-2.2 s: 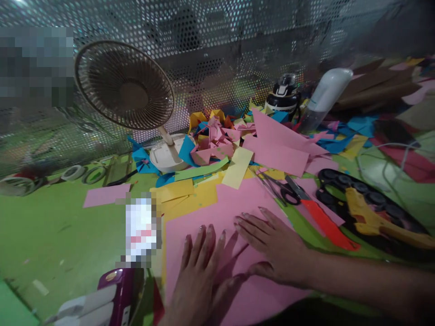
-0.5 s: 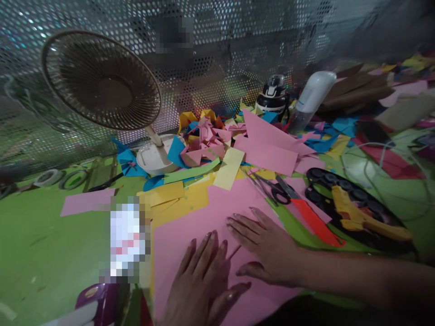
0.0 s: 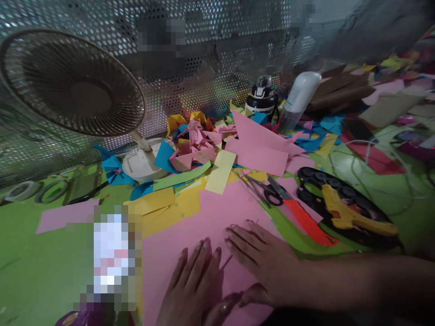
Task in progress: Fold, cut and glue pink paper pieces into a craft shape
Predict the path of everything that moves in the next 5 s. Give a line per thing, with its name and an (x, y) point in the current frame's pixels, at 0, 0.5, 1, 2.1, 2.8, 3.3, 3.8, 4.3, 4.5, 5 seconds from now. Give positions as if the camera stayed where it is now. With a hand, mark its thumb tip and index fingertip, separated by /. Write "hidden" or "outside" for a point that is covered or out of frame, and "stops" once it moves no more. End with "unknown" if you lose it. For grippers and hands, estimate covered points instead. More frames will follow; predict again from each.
folded pink paper piece: (219, 254) (218, 255) (218, 256) (220, 260) (223, 276) (218, 281) (213, 277) (210, 274) (212, 268) (216, 266)
left hand: (226, 297)/(222, 255) (226, 296)/(222, 254) (228, 304)/(222, 255) (232, 322)/(228, 264) outside/(228, 266) outside/(221, 279) outside/(198, 317) outside/(197, 324) outside/(196, 318) outside/(197, 298)
right hand: (245, 305)/(227, 245) (244, 304)/(226, 246) (244, 304)/(226, 249) (250, 305)/(231, 247) outside/(225, 263) outside/(227, 263) (264, 294)/(248, 237) (257, 300)/(238, 242) (255, 256)/(250, 220) (241, 258)/(232, 226)

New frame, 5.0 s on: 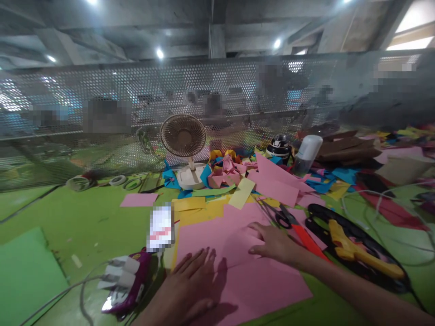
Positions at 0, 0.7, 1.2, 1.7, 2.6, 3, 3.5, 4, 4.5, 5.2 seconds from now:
folded pink paper piece: (232, 249) (233, 219) (253, 253) (237, 262) (230, 238) (223, 238) (227, 243) (229, 247) (232, 240) (237, 252)
left hand: (212, 304)/(218, 258) (221, 227)/(218, 223) (236, 226)/(233, 231) (227, 233)/(229, 227) (209, 256)/(222, 245) (204, 233)/(203, 236) (223, 240)/(221, 228) (227, 274)/(241, 253) (235, 269)/(242, 252) (233, 268)/(241, 244)
right hand: (252, 252)/(248, 229) (260, 239)/(255, 210) (268, 235)/(267, 205) (264, 252)/(245, 254) (262, 244)/(248, 241) (250, 231)/(249, 229) (246, 231)/(244, 229) (247, 235)/(252, 237) (247, 224)/(241, 225) (264, 257)/(249, 257)

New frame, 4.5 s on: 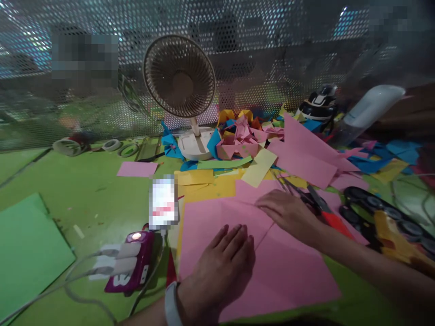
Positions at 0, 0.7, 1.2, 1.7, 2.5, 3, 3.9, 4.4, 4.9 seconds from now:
folded pink paper piece: (245, 226) (249, 239) (251, 242) (251, 243) (250, 241) (249, 236) (249, 229) (249, 231) (244, 239)
left hand: (248, 258)/(256, 241) (244, 255)/(255, 232) (247, 257)/(255, 236) (246, 259)/(254, 238) (255, 271)/(252, 233) (254, 270)/(254, 235) (252, 269)/(254, 233) (252, 277)/(253, 238) (255, 303)/(249, 241)
right hand: (266, 210)/(256, 209) (284, 249)/(264, 246) (285, 254)/(266, 251) (285, 254)/(267, 253) (284, 254)/(265, 251) (282, 254)/(265, 250) (263, 247)/(256, 217) (275, 253)/(271, 216) (247, 220)/(261, 224)

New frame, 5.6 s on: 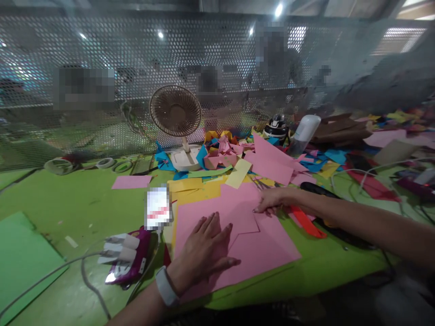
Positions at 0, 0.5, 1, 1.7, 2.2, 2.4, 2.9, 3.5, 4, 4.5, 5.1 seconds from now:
folded pink paper piece: (232, 223) (229, 226) (227, 228) (227, 228) (227, 220) (225, 220) (225, 224) (219, 222) stops
orange utility knife: (302, 218) (302, 218) (302, 218) (302, 218) (302, 218) (302, 218) (302, 218) (293, 203) (267, 201) (259, 200) (260, 201)
left hand: (236, 268)/(232, 225) (236, 223)/(226, 218) (239, 211)/(225, 224) (215, 213)/(197, 229) (221, 200)/(207, 215) (221, 198)/(210, 211) (235, 216)/(228, 204) (245, 254)/(242, 220) (230, 236)/(237, 215) (229, 235)/(235, 216) (214, 233)/(232, 218)
right hand: (253, 214)/(267, 214) (240, 215)/(252, 218) (237, 214)/(252, 217) (239, 214)/(253, 218) (241, 227)/(243, 210) (245, 225)/(255, 218) (265, 212)/(263, 209) (298, 207)/(287, 194) (271, 197)/(261, 200) (249, 201)/(251, 198) (250, 206)/(252, 200)

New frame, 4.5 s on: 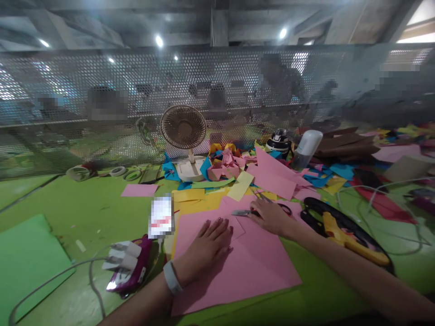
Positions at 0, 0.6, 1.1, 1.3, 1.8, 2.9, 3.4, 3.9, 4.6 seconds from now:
orange utility knife: (260, 214) (261, 215) (260, 212) (263, 217) (271, 227) (264, 236) (267, 232) (264, 236) (257, 240)
left hand: (228, 249)/(236, 230) (214, 246)/(232, 231) (216, 246)/(231, 230) (228, 255)/(233, 230) (235, 266)/(235, 231) (236, 268)/(235, 230) (213, 240)/(225, 226) stops
right hand: (250, 215)/(253, 212) (251, 220)/(254, 214) (250, 217)/(250, 212) (252, 223)/(250, 217) (254, 235)/(253, 229) (250, 242)/(248, 236) (253, 237)/(251, 233) (248, 241)/(247, 237) (241, 245)/(244, 243)

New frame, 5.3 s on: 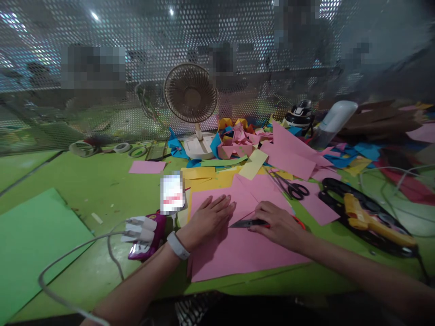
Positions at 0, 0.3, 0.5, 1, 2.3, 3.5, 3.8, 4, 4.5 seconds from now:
orange utility knife: (267, 224) (264, 227) (264, 226) (282, 216) (262, 225) (266, 234) (283, 227) stops
left hand: (226, 217)/(237, 207) (225, 220)/(237, 207) (225, 220)/(237, 207) (227, 216)/(237, 206) (228, 218)/(237, 205) (228, 217)/(236, 202) (236, 229)/(231, 196) (232, 225)/(231, 196) (229, 218)/(242, 209)
right hand: (249, 227)/(251, 225) (248, 231)/(247, 226) (248, 231)/(251, 228) (264, 217)/(265, 214) (244, 230)/(243, 225) (254, 243)/(253, 238) (268, 226)/(268, 218) (250, 210)/(246, 191) (251, 213)/(241, 211)

